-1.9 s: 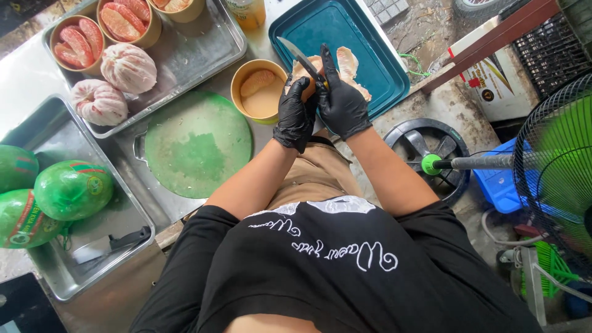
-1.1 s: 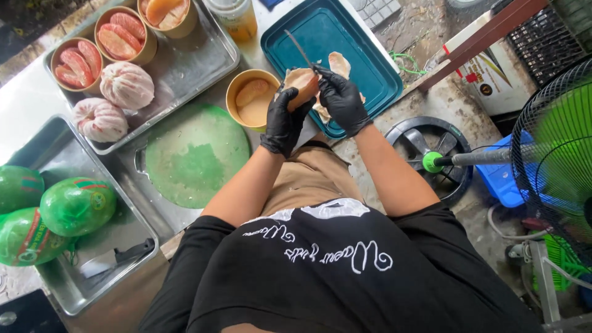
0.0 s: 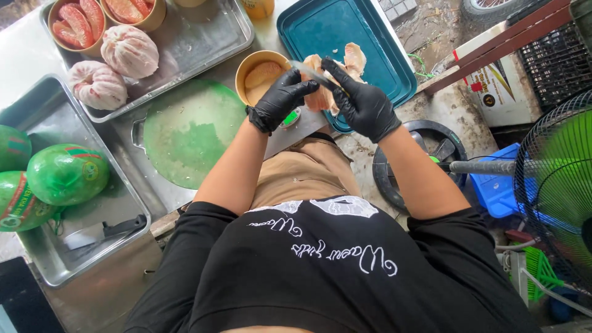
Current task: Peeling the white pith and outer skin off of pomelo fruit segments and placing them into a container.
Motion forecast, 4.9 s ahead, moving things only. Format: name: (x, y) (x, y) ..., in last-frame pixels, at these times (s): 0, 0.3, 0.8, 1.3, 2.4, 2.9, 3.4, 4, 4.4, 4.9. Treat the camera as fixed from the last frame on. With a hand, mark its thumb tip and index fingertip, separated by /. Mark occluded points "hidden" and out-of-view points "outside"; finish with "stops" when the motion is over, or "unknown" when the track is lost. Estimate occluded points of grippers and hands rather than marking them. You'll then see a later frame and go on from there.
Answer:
yellow-handled knife: (321, 79) (322, 84) (317, 74) (338, 59) (361, 63) (358, 54) (387, 53) (361, 65) stops
pomelo chunk with membrane: (316, 93) (322, 101) (321, 100) (323, 87) (321, 66) (321, 72) (314, 98) (323, 66) (316, 68) (309, 76)
strip of pomelo pith and skin: hidden hidden hidden hidden (339, 67) (338, 71) (361, 56) hidden hidden hidden
left hand: (316, 88)/(319, 78) (322, 91)/(327, 84) (319, 90)/(327, 79) (318, 91)/(323, 64) (315, 65)/(318, 46) (322, 64)/(330, 64) (317, 85)/(328, 96) (321, 68)/(325, 63) (316, 70)/(319, 58) (317, 80)/(313, 59)
right hand: (336, 89)/(328, 60) (339, 97)/(334, 64) (338, 89)/(326, 62) (346, 73)/(341, 57) (345, 70)/(346, 68) (341, 78)/(345, 77) (366, 54)/(368, 58) (339, 60)/(337, 33) (323, 63)/(322, 32) (319, 65)/(310, 38)

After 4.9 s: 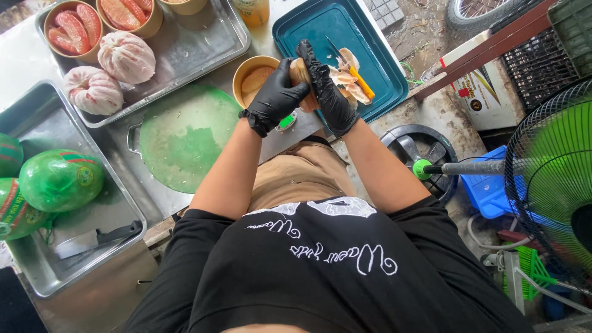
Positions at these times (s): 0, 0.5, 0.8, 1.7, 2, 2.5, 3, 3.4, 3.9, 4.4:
pomelo chunk with membrane: (302, 81) (311, 78) (313, 78) (208, 78) (202, 95) (262, 90) (294, 84) (302, 84) (292, 74) (283, 67)
peeled pomelo segment: hidden hidden hidden (269, 76) (266, 81) (261, 88) (254, 96) stops
left hand: (310, 86)/(306, 66) (321, 90)/(311, 64) (320, 93)/(317, 61) (199, 78)/(214, 55) (191, 97)/(201, 71) (233, 75)/(259, 67) (288, 71)/(283, 47) (301, 68)/(298, 47) (282, 61)/(292, 48) (260, 50)/(281, 40)
right hand: (311, 71)/(303, 46) (312, 75)/(320, 44) (322, 71)/(319, 52) (269, 54)/(261, 58) (261, 96)/(249, 85) (270, 84)/(270, 75) (298, 93)/(297, 82) (306, 83)/(308, 80) (317, 74)/(313, 70) (342, 61)/(348, 55)

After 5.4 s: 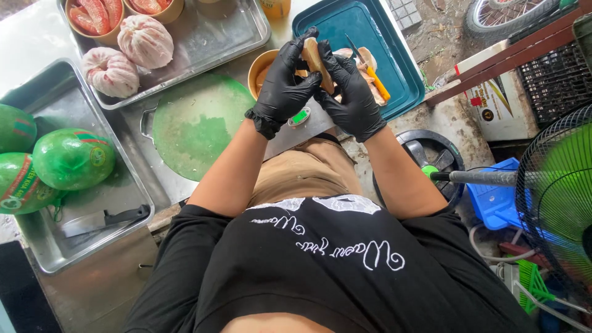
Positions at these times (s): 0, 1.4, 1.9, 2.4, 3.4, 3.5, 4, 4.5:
pomelo chunk with membrane: (317, 65) (329, 74) (321, 74) (311, 75) (271, 79) (270, 79) (220, 74) (241, 77)
left hand: (318, 77)/(314, 32) (328, 92)/(335, 45) (317, 89)/(323, 49) (305, 76)/(305, 50) (263, 69)/(266, 55) (255, 67)/(259, 53) (209, 63)/(207, 41) (243, 76)/(232, 49)
right hand: (313, 94)/(322, 43) (334, 76)/(340, 48) (329, 65)/(324, 51) (339, 55)/(326, 49) (280, 52)/(280, 62) (281, 50)/(281, 60) (271, 91)/(277, 91) (282, 74)/(278, 71)

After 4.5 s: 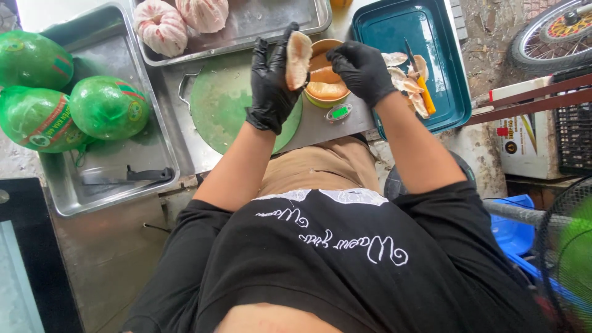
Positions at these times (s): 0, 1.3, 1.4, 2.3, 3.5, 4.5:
pomelo chunk with membrane: (298, 60) (361, 61) (365, 64) (375, 84) (373, 79) (368, 59)
thin white pomelo membrane: hidden (383, 69) (383, 69) (394, 63) stops
left hand: (300, 60)/(297, 30) (354, 38)/(373, 35) (361, 39)/(381, 38) (382, 54)/(379, 45) (370, 56)/(385, 41) (360, 48)/(368, 40)
right hand: (332, 67)/(328, 63) (392, 74)/(392, 59) (391, 74)/(396, 57) (386, 82)/(383, 67) (376, 73)/(374, 75) (365, 85)/(369, 76)

